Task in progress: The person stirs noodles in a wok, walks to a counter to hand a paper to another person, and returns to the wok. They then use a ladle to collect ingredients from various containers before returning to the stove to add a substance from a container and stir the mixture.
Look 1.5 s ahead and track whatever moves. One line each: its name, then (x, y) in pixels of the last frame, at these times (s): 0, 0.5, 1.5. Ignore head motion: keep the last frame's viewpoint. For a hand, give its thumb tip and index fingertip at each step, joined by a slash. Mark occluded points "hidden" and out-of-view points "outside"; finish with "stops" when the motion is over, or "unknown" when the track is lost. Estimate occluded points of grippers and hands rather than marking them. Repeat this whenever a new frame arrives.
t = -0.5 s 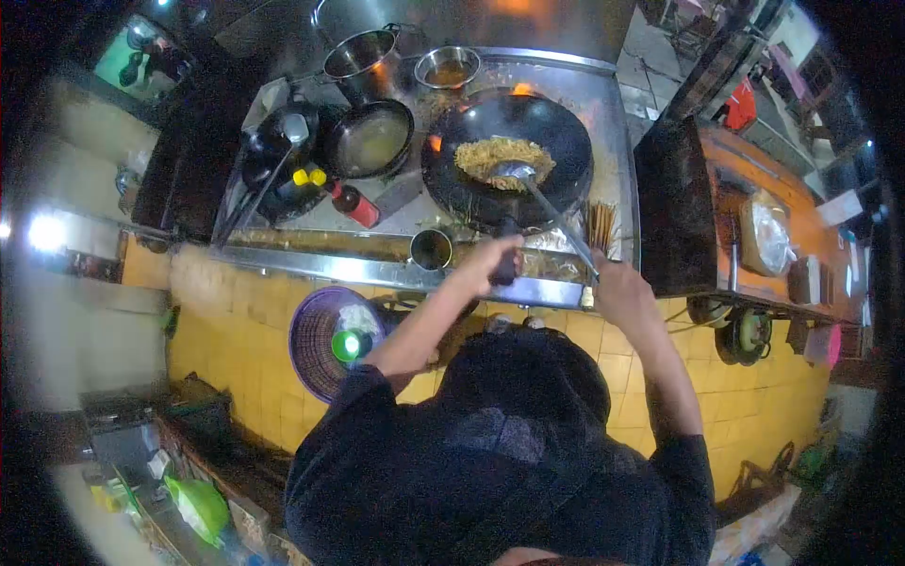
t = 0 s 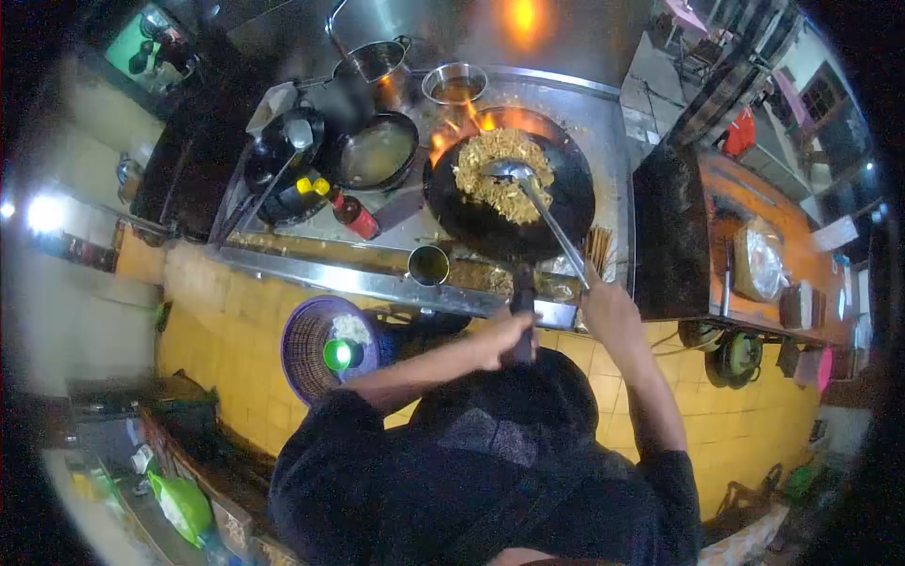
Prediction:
large black wok: (508, 185) (504, 178) (509, 153)
long metal ladle: (549, 219) (576, 198) (526, 222)
fried noodles: (502, 173) (491, 163) (482, 159)
left hand: (539, 313)/(540, 317) (519, 293)/(517, 303) (490, 271)/(487, 275)
right hand: (597, 293)/(593, 276) (619, 296)/(624, 256) (551, 268)/(542, 281)

